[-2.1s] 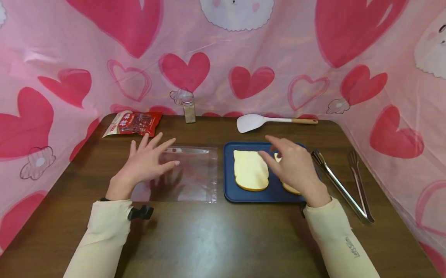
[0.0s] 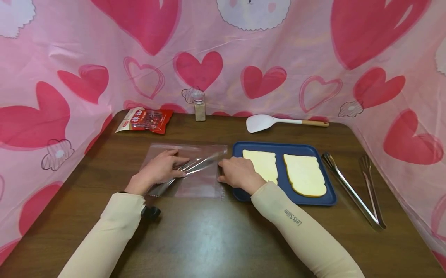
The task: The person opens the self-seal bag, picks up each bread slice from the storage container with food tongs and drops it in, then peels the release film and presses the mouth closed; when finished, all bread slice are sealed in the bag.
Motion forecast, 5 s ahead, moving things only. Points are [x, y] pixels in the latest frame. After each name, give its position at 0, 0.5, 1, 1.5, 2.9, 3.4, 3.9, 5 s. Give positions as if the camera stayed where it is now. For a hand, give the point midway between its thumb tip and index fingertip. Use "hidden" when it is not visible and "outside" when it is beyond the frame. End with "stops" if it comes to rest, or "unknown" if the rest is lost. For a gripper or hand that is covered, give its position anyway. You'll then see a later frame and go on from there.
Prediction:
clear self-seal plastic bag: [185, 170] [183, 170] [184, 171] [183, 171] [185, 163] [182, 161] [185, 165] [186, 164]
left hand: [186, 168] [185, 165] [185, 162] [185, 162] [183, 150] [180, 145] [185, 155] [183, 154]

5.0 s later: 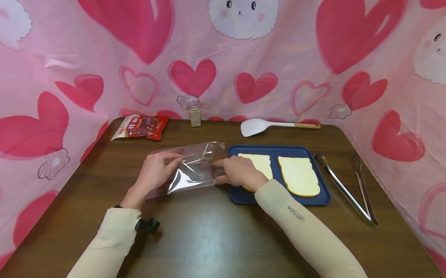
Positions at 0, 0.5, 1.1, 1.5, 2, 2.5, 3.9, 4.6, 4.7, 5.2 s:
metal food tongs: [354, 190] [354, 190] [353, 189] [354, 188] [357, 182] [328, 180] [278, 206] [282, 206] stops
right hand: [214, 174] [292, 161] [358, 193] [357, 197] [359, 184] [330, 179] [277, 208] [281, 208] stops

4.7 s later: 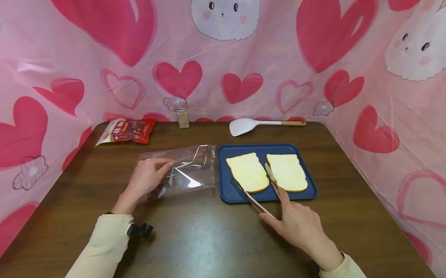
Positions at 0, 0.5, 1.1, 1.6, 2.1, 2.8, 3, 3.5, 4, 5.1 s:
metal food tongs: [272, 202] [273, 201] [273, 202] [269, 201] [269, 191] [257, 185] [255, 181] [256, 175] stops
white bread slice: [248, 172] [248, 171] [247, 171] [244, 168] [237, 161] [219, 170] [216, 171] [217, 170] [216, 171] [215, 174]
right hand: [272, 204] [273, 206] [272, 207] [270, 209] [276, 200] [264, 191] [263, 187] [265, 180] stops

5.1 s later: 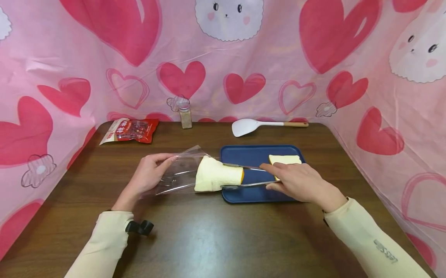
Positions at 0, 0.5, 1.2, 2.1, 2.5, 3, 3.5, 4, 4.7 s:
metal food tongs: [258, 177] [255, 174] [252, 173] [247, 171] [242, 168] [246, 168] [233, 171] [224, 174] [225, 174]
white bread slice: [217, 175] [214, 173] [210, 173] [206, 171] [203, 170] [207, 168] [195, 173] [186, 177] [188, 178]
left hand: [174, 159] [178, 160] [182, 161] [183, 160] [181, 159] [178, 160] [186, 160] [186, 158] [184, 162]
right hand: [266, 180] [264, 177] [261, 175] [255, 174] [251, 172] [255, 171] [241, 174] [231, 177] [231, 176]

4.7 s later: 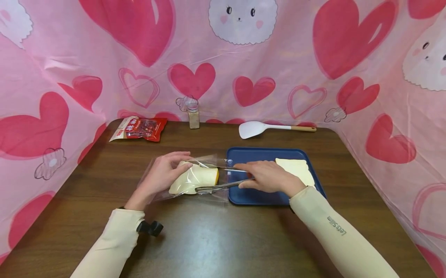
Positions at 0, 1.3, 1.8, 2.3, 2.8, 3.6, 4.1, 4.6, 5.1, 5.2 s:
metal food tongs: [231, 177] [218, 174] [216, 174] [218, 171] [212, 171] [211, 170] [220, 168] [229, 169] [223, 167] [225, 167]
white bread slice: [194, 178] [186, 174] [177, 172] stops
left hand: [191, 163] [199, 164] [199, 163] [194, 160] [191, 157] [187, 154] [185, 156] [184, 155] [190, 159] [189, 159]
right hand: [237, 179] [226, 176] [221, 176] [222, 173] [216, 172] [215, 169] [227, 168] [235, 169] [229, 168] [231, 168]

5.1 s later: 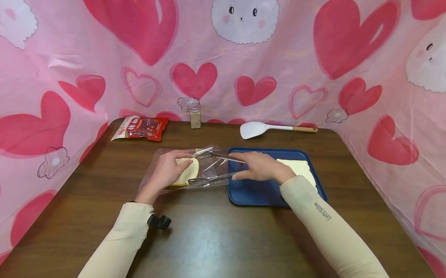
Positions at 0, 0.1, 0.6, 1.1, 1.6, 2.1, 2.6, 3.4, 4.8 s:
metal food tongs: [224, 167] [226, 168] [238, 169] [277, 167] [318, 185] [322, 204] [317, 208] [320, 204] [321, 200]
white bread slice: [298, 178] [298, 178] [298, 178] [298, 178] [298, 178] [298, 178] [298, 178] [295, 174] [288, 171]
right hand: [231, 168] [232, 169] [244, 170] [284, 172] [323, 191] [327, 207] [320, 214] [321, 209] [322, 205]

